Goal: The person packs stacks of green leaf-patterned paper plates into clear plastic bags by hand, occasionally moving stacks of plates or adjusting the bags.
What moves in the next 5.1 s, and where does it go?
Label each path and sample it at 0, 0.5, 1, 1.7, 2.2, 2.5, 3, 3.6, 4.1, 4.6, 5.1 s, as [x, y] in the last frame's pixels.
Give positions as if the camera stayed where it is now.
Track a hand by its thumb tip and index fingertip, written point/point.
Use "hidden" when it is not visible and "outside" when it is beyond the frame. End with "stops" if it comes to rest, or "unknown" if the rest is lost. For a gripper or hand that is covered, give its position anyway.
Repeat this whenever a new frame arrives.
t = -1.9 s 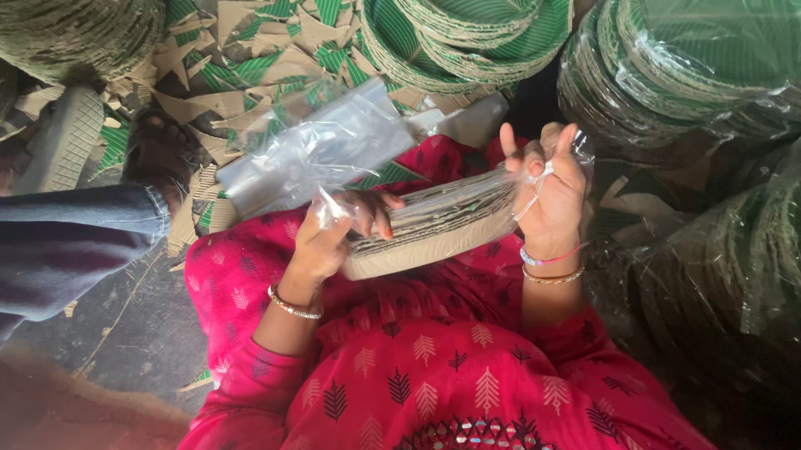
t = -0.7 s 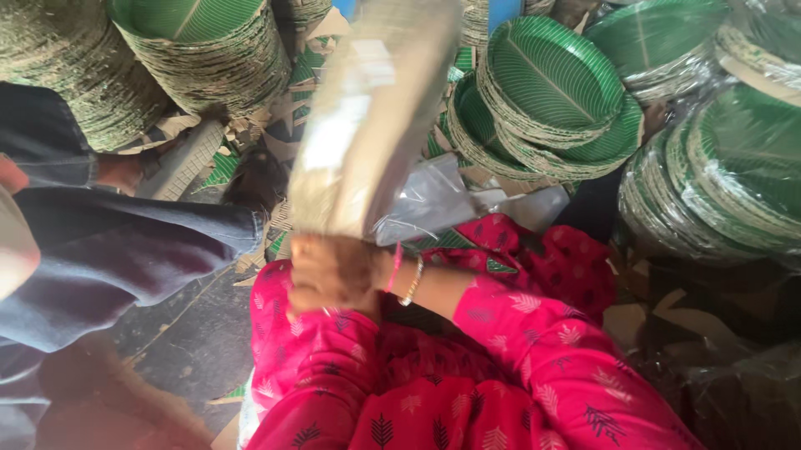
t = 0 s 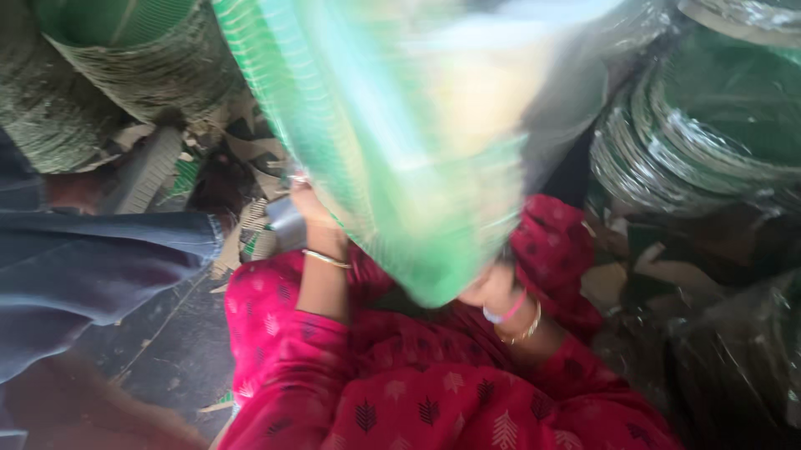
stack of green paper plates in a clear plastic bag: [407, 125] [385, 105] [421, 219] [418, 228] [427, 262] [439, 247] [428, 255] [420, 271] [423, 277] [425, 285] [450, 281]
left hand: [307, 173]/[317, 161] [285, 165]/[291, 152] [292, 166]/[314, 153] [391, 214]/[399, 180] [439, 236]/[413, 236] [421, 202]/[445, 208] [410, 207]/[427, 225] [422, 300]/[379, 214] [438, 262]/[439, 227] [451, 284]/[462, 254] [451, 257]/[459, 261]
right hand: [470, 297]/[467, 304] [508, 155]/[503, 171] [595, 150]/[572, 185] [441, 265]/[446, 202] [448, 300]/[448, 212] [453, 265]/[465, 192] [438, 237]/[448, 222] [439, 245]/[439, 238] [444, 252]/[449, 246] [467, 262]/[467, 257] [500, 279]/[497, 231]

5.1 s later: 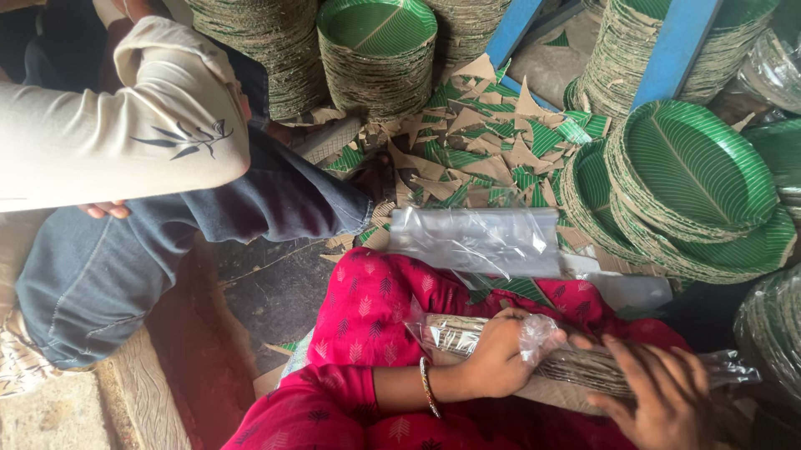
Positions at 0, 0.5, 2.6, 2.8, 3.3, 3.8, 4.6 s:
stack of green paper plates in a clear plastic bag: [544, 363] [542, 367] [543, 324] [541, 323] [548, 333] [560, 339] [592, 348]
left hand: [561, 340]/[565, 348] [566, 379]/[587, 374] [603, 300]/[611, 296] [585, 293]/[596, 286] [550, 294]/[571, 273] [534, 305]/[553, 285] [501, 254]/[515, 287]
right hand: [595, 389]/[614, 340] [663, 397]/[666, 381] unknown

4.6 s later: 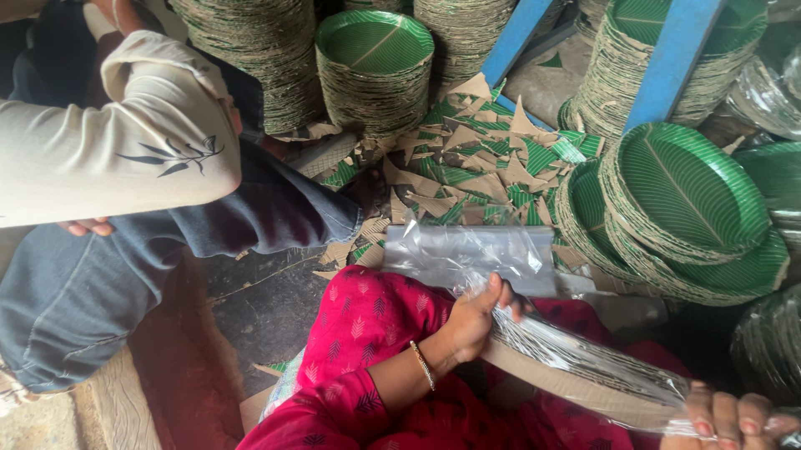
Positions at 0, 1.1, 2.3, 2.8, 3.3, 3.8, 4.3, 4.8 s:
stack of green paper plates in a clear plastic bag: [586, 369] [497, 182] [693, 125] [626, 347] outside [658, 77] [642, 82] [673, 69]
left hand: [496, 272]/[510, 305] [462, 168]/[470, 173] [510, 172]/[513, 178] [514, 188]/[516, 197] [453, 101]/[463, 115] [469, 89]/[483, 104] [515, 129]/[500, 151] [493, 127]/[484, 166]
right hand: [768, 435]/[762, 433] [506, 331]/[510, 318] [736, 255]/[733, 267] [742, 216]/[731, 217] [754, 207]/[754, 188] outside [750, 210]/[737, 228] [765, 238]/[742, 255]

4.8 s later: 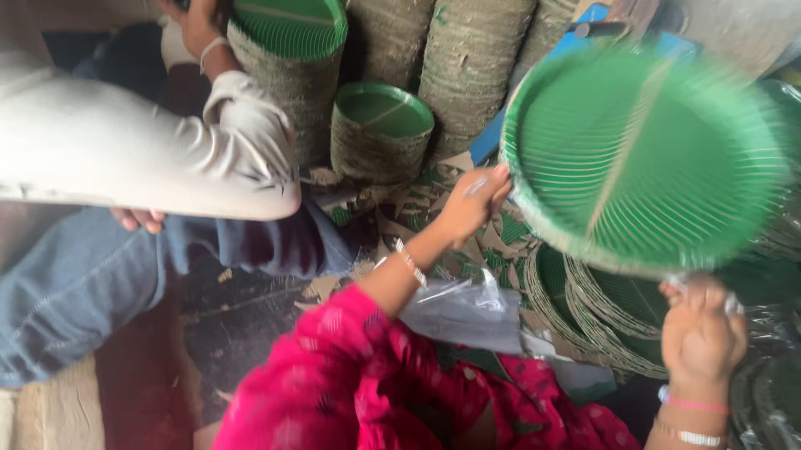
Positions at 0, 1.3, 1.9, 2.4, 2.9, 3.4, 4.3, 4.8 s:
stack of green paper plates in a clear plastic bag: [641, 160] [643, 287] [520, 374] [531, 321] [574, 219] [463, 397] [518, 352] [519, 365]
left hand: [508, 178]/[495, 208] [491, 211]/[484, 232] [471, 208]/[458, 233] [447, 201]/[440, 217] [411, 257]/[404, 281] [403, 261]/[397, 286] outside [435, 406]/[407, 417]
right hand: [704, 299]/[687, 312] [638, 338]/[635, 336] [619, 325]/[622, 323] [621, 317]/[615, 320] [634, 365]/[631, 355] [553, 326]/[542, 330] [578, 338]/[580, 332] [554, 358]/[558, 370]

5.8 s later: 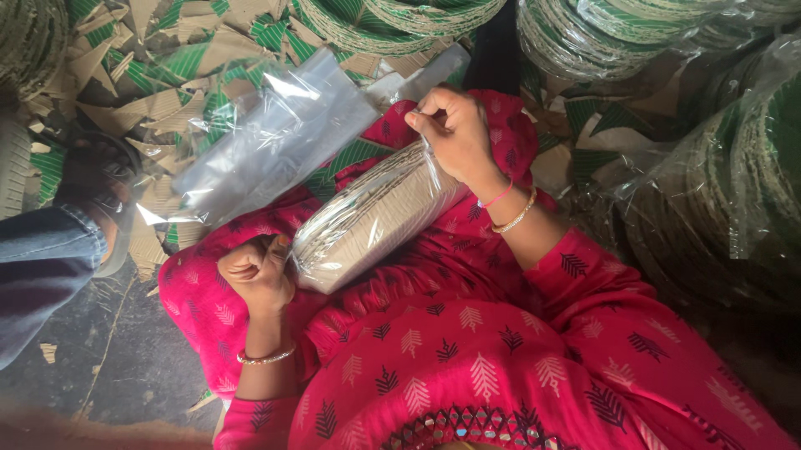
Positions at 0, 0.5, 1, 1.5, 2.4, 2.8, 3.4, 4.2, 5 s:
stack of green paper plates in a clear plastic bag: [378, 216] [378, 211] [378, 213] [374, 214] [370, 216] [402, 208] [395, 208] [330, 228] [321, 208]
left hand: [283, 237]/[263, 274] [283, 242]/[267, 249] [286, 244]/[285, 254] [285, 245]/[284, 254] [280, 244]/[274, 245] [339, 268]/[319, 249] [457, 286]/[469, 242] [322, 425]/[342, 414] [389, 343]/[401, 329]
right hand: [410, 117]/[422, 121] [440, 136]/[456, 132] [413, 144]/[421, 130] [444, 137]/[440, 133] [433, 165]/[436, 151] [454, 120]/[450, 114] [477, 130]/[472, 125] [366, 114]/[381, 99] [362, 91]/[374, 87]

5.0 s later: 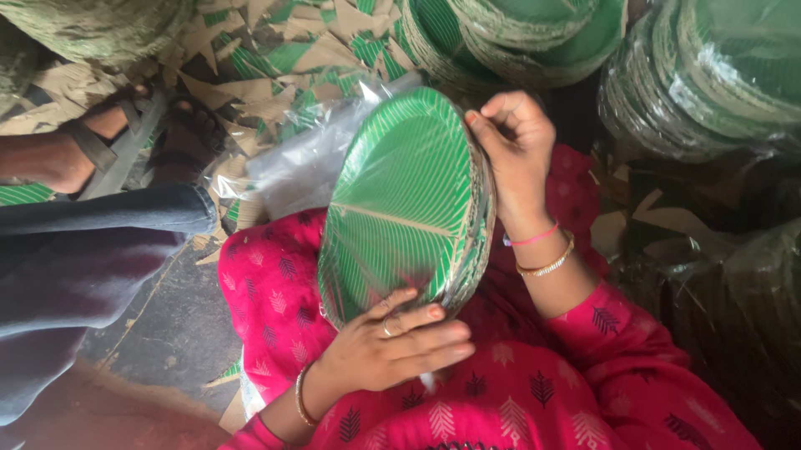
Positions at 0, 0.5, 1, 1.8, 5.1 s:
left hand: [436, 360]/[457, 348] [423, 326]/[466, 316] [445, 330]/[444, 323] [443, 340]/[441, 333] [451, 263]/[478, 269]
right hand: [471, 118]/[485, 118] [482, 122]/[493, 119] [489, 135]/[492, 128] [487, 149]/[492, 115] [489, 132]/[491, 127]

